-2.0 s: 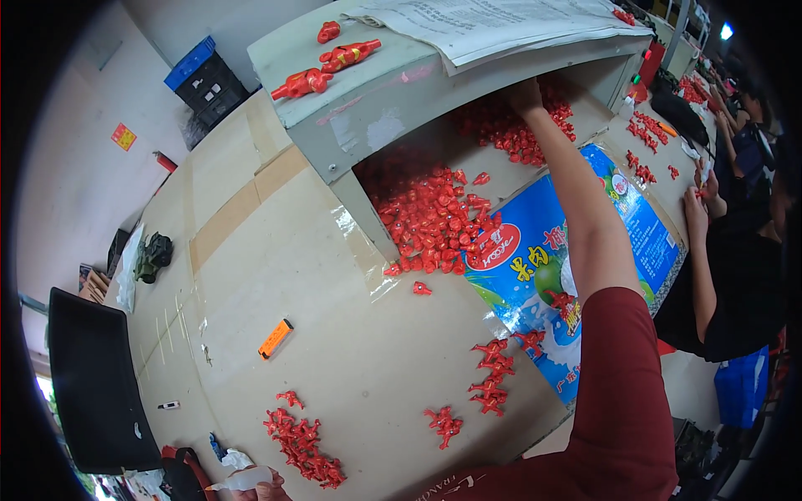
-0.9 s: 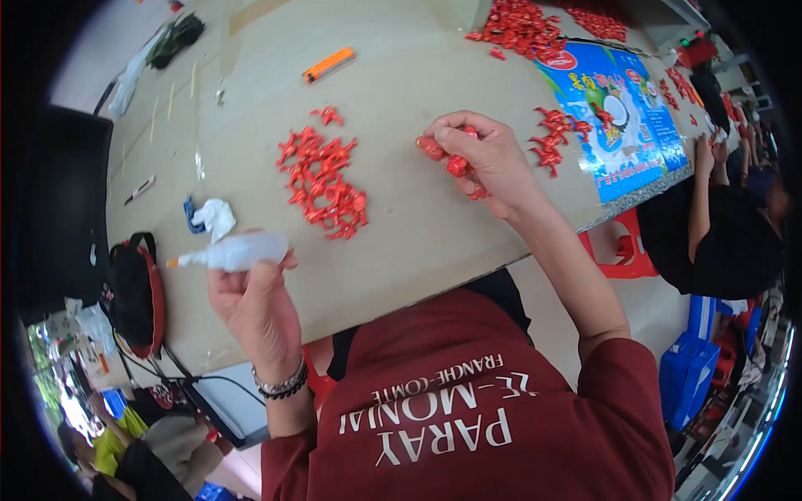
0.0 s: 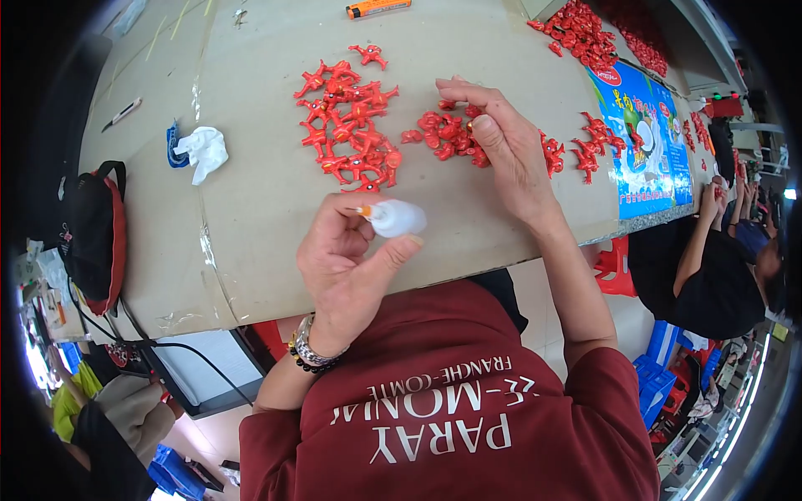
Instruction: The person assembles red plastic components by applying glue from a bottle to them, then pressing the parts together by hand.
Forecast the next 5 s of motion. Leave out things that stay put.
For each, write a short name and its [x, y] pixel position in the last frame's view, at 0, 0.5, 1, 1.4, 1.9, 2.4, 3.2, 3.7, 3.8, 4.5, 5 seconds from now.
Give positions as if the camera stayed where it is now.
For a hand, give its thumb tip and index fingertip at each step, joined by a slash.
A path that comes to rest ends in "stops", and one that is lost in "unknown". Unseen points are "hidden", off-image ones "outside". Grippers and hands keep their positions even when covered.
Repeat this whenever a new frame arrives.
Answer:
white glue bottle with orange nozzle: [395, 218] [475, 218] [525, 190] [539, 188] [502, 195] [520, 201] [507, 232] [502, 236] stops
red plastic figure body: hidden hidden [389, 155] [401, 162] [418, 202] [412, 209] [420, 218] [420, 220] [420, 220] [411, 214] [406, 210]
left hand: [414, 241]/[382, 201] [470, 233]/[442, 203] [394, 175]/[377, 157] [400, 168]/[398, 161] [431, 214]/[424, 199] [394, 200]/[414, 204] [399, 205]/[420, 239] [400, 208]/[421, 239] [398, 208]/[421, 239] [397, 210]/[417, 216] [394, 210]/[407, 207]
right hand: [478, 113]/[451, 101] [467, 234]/[457, 191] [517, 195]/[514, 160] [533, 193]/[528, 148] [493, 216]/[492, 134] [508, 225]/[539, 185] [500, 247]/[523, 223] [493, 250]/[513, 232] [493, 248]/[511, 230] [488, 246]/[510, 235] [484, 252]/[507, 242]

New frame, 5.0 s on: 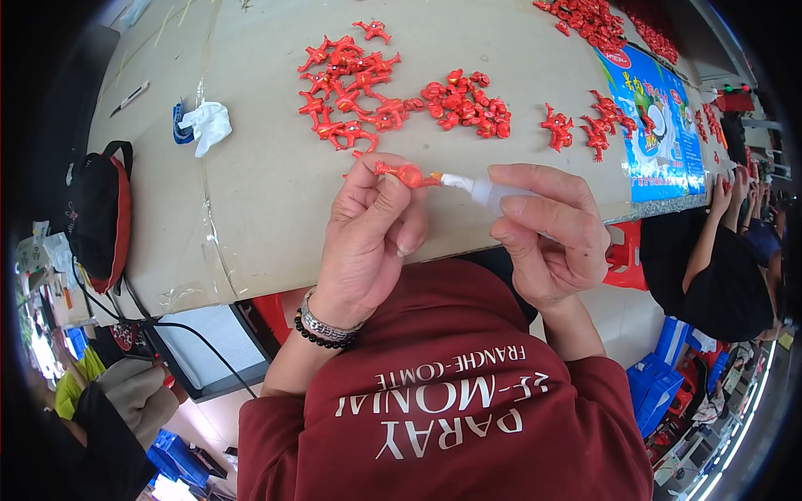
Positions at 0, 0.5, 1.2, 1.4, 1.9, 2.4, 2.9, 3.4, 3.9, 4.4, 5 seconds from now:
white glue bottle with orange nozzle: [503, 198] [498, 202] [493, 207] [490, 206] [488, 207] [490, 209] [494, 205] [491, 207] [567, 130] [506, 129] [530, 151]
red plastic figure body: [407, 175] [403, 173] [405, 174] [412, 180] [414, 183] [408, 179] [401, 177] [400, 177] [376, 175] [393, 189] [406, 182]
left hand: [394, 175]/[408, 172] [391, 173]/[399, 164] [391, 174]/[406, 167] [394, 178]/[412, 172] [394, 180]/[415, 181] [392, 175]/[403, 177] [390, 177]/[394, 171] [390, 177]/[394, 168] [365, 173]/[380, 173] [379, 186]/[396, 184] [391, 177]/[411, 179]
right hand: [488, 216]/[512, 203] [483, 223]/[505, 211] [474, 230]/[501, 216] [476, 228]/[498, 214] [474, 230]/[496, 215] [474, 232]/[498, 218] [481, 222]/[503, 209] [485, 221]/[503, 210] [540, 142]/[568, 111] [490, 137]/[499, 114] [500, 148]/[494, 131]

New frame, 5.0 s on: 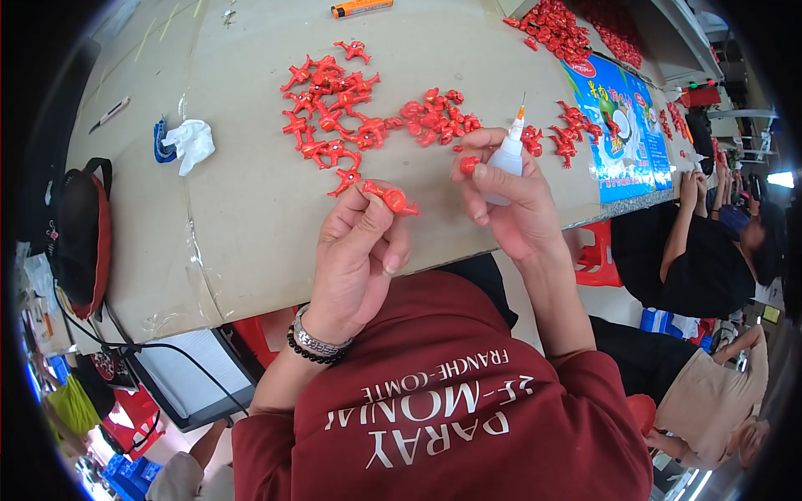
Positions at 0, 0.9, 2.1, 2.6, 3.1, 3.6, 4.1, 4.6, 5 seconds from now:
white glue bottle with orange nozzle: [505, 163] [487, 183] [459, 196] [503, 207] [489, 220] [478, 215] [445, 235] [470, 222] [468, 218]
red plastic figure body: [391, 198] [401, 203] [387, 199] [412, 190] [413, 195] [412, 201] [397, 210] [413, 203] [408, 199]
small red plastic figure head: [469, 165] [438, 199] [415, 200] [444, 193] [434, 197] [429, 204] [410, 216] [428, 207] [424, 203]
left hand: [376, 193]/[395, 195] [387, 204]/[396, 209] [376, 192]/[392, 195] [399, 191]/[405, 196] [406, 201]/[406, 204] [406, 203]/[402, 215] [396, 208]/[388, 220] [410, 203]/[403, 217] [405, 202]/[399, 215]
right hand: [478, 162]/[471, 146] [444, 193]/[442, 182] [424, 201]/[427, 188] [452, 204]/[463, 188] [445, 209]/[453, 194] [433, 214]/[443, 201] [419, 225]/[427, 214] [426, 219]/[436, 205] [422, 217]/[431, 201]

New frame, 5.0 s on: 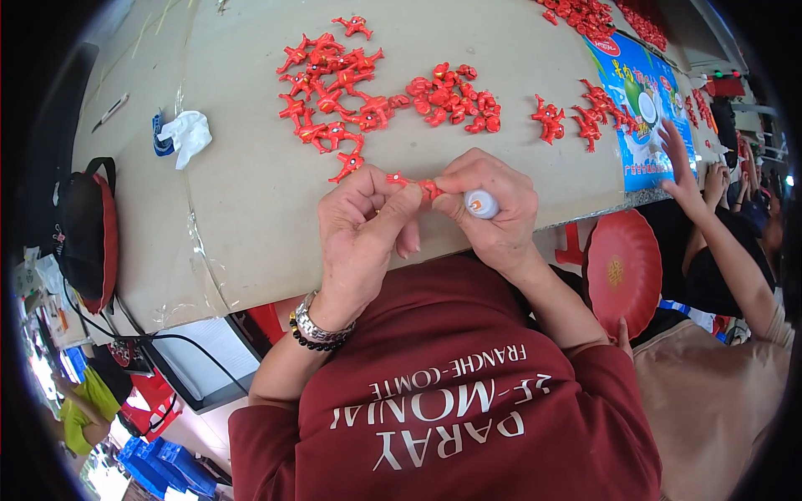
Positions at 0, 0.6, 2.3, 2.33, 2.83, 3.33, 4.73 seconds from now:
white glue bottle with orange nozzle: [481, 204] [490, 192] [487, 189] [487, 188] [496, 191] [611, 141] [516, 162]
red plastic figure body: [415, 184] [416, 182] [420, 183] [420, 182] [430, 180] [568, 126] [569, 129]
small red plastic figure head: [432, 188] [441, 185] [438, 181] [438, 181] [449, 179] [579, 127] [577, 129]
red plastic figure body: [350, 163] [350, 163] [350, 163] [350, 163] [350, 163] [348, 152] [388, 174]
left hand: [411, 188]/[406, 201] [416, 184]/[421, 192] [412, 177]/[418, 204] [411, 177]/[417, 205] [420, 182]/[423, 195] [377, 155]/[365, 136] [384, 179]/[382, 154]
right hand: [430, 203]/[441, 185] [439, 192]/[447, 175] [432, 194]/[449, 180] [432, 194]/[449, 180] [453, 185]/[456, 173] [584, 131]/[585, 129] [494, 176]/[509, 143]

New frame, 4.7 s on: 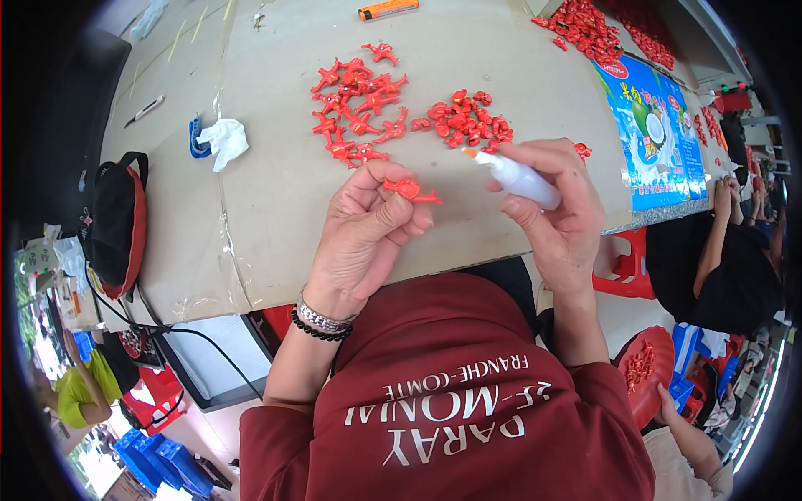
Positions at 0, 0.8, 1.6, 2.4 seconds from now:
white glue bottle with orange nozzle: [523, 182] [490, 213] stops
left hand: [404, 194]/[403, 172] [397, 202]/[405, 190] [400, 204]/[408, 190] [398, 198]/[397, 183]
right hand: [503, 194]/[516, 164] [484, 231]/[503, 210] stops

